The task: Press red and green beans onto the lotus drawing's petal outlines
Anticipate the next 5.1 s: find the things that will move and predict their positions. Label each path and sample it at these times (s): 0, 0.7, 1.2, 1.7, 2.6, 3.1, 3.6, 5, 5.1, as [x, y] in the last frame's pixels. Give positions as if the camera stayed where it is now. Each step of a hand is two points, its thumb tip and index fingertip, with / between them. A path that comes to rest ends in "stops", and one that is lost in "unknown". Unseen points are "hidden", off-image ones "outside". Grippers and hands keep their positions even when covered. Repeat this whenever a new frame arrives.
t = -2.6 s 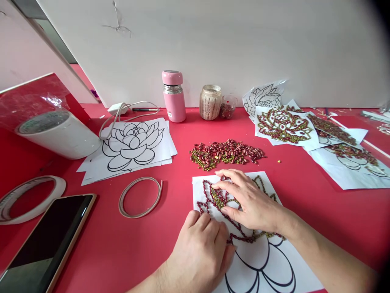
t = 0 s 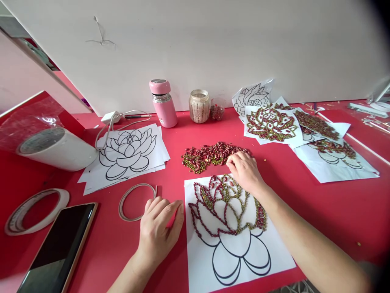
small red bean: hidden [237, 155] [240, 155] [236, 157] [222, 175] [212, 188] [210, 194] stops
left hand: [179, 208]/[183, 205] [174, 205]/[177, 204] [174, 208]/[178, 209] [172, 208]/[177, 205] [203, 215]/[209, 212] [205, 219]/[211, 217] [202, 216]/[207, 215] [212, 227]/[214, 221] [217, 233]/[216, 223]
right hand: [229, 163]/[230, 165] [241, 157]/[236, 156] [242, 156]/[238, 152] [239, 159]/[236, 158] [224, 175]/[224, 178] [214, 188]/[215, 190] [212, 193]/[215, 195] stops

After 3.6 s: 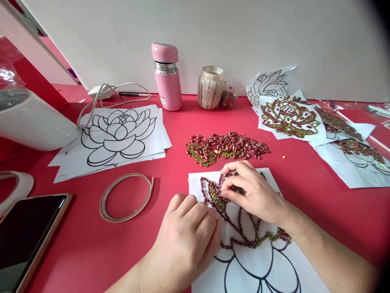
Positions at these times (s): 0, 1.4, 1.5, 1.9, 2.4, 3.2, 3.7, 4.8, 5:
small red bean: hidden hidden hidden hidden hidden hidden [240, 155] [221, 188] [220, 189]
left hand: [214, 221]/[220, 221] [227, 238]/[228, 230] [234, 247]/[231, 231] [236, 251]/[229, 232] [235, 248]/[231, 234] [230, 238]/[224, 233] [220, 223]/[226, 213] [219, 221]/[220, 220] [219, 220]/[218, 221]
right hand: [225, 191]/[227, 194] [227, 191]/[227, 195] [226, 191]/[227, 196] [228, 190]/[227, 196] [231, 186]/[227, 184] [255, 154]/[251, 147] [245, 155]/[242, 157] [225, 188]/[225, 191] [223, 189]/[223, 192]

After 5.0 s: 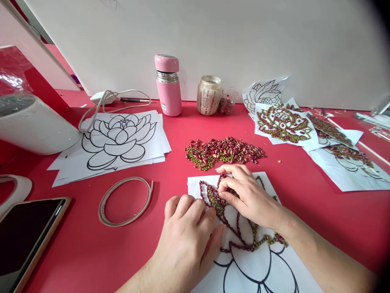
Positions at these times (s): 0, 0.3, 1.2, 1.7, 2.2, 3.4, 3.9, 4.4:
small red bean: hidden hidden hidden [245, 158] [240, 161] [219, 190] hidden hidden
left hand: [218, 223]/[217, 224] [217, 223]/[217, 225] [217, 222]/[216, 221] [221, 217]/[221, 197] [223, 218]/[221, 198] [222, 222]/[220, 204] [225, 219]/[222, 197] [226, 218]/[224, 196]
right hand: [222, 192]/[222, 195] [226, 189]/[223, 192] [233, 175]/[230, 175] [249, 158]/[246, 160] [244, 161]/[242, 164] [223, 188]/[222, 192] [235, 173]/[232, 174] [251, 154]/[248, 154]

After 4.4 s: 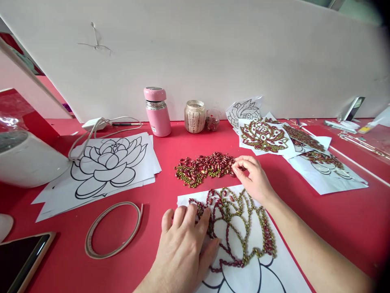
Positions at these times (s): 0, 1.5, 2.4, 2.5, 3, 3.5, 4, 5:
small red bean: [233, 165] [215, 195] [210, 204] [210, 204] [209, 200] hidden hidden hidden
left hand: [215, 235]/[212, 212] [213, 248]/[216, 246] [211, 247]/[213, 249] [211, 247]/[213, 250] [212, 248]/[214, 247] [212, 248]/[213, 249] [220, 261]/[224, 247] outside
right hand: [236, 168]/[234, 169] [220, 195]/[218, 198] [215, 203]/[213, 207] [214, 203]/[213, 207] [215, 201]/[210, 199] [212, 202]/[205, 189] [242, 165]/[239, 158] [244, 165]/[240, 164]

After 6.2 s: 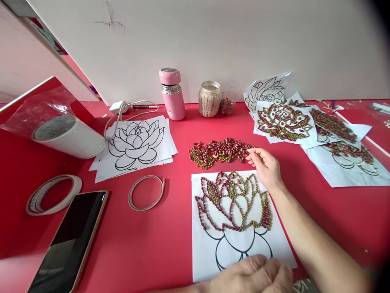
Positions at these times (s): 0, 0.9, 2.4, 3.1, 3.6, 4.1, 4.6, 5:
left hand: [281, 289]/[281, 275] [187, 197]/[195, 187] [247, 230]/[252, 220] [271, 239]/[269, 228] [264, 232]/[266, 225] [262, 232]/[265, 222] [255, 230]/[257, 222] [255, 229]/[256, 218]
right hand: [252, 153]/[248, 152] [266, 175]/[260, 162] [265, 171]/[261, 161] [250, 156]/[247, 155] [254, 153]/[249, 151] stops

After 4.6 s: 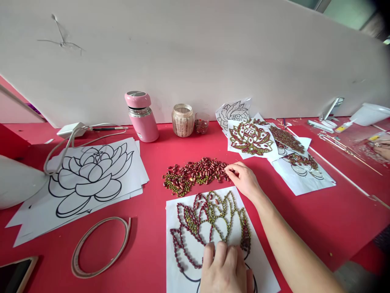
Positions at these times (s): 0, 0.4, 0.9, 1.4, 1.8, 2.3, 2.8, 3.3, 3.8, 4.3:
small red bean: hidden hidden hidden [227, 175] [227, 173] [235, 191] [235, 190] [234, 192] [235, 189] [229, 199]
left hand: [241, 265]/[241, 254] [240, 263]/[240, 249] [240, 263]/[241, 254] [244, 264]/[244, 260] [246, 268]/[246, 260] [249, 268]/[249, 258] [251, 268]/[251, 270] [248, 265]/[248, 265] [248, 264]/[249, 260] [247, 267]/[248, 265]
right hand: [229, 171]/[225, 171] [231, 172]/[227, 170] [230, 176]/[229, 177] [230, 176]/[229, 178] [230, 174]/[230, 177] [238, 192]/[237, 195] [238, 192]/[237, 194] [237, 193]/[235, 196] [237, 191]/[237, 193] [233, 200]/[232, 202]

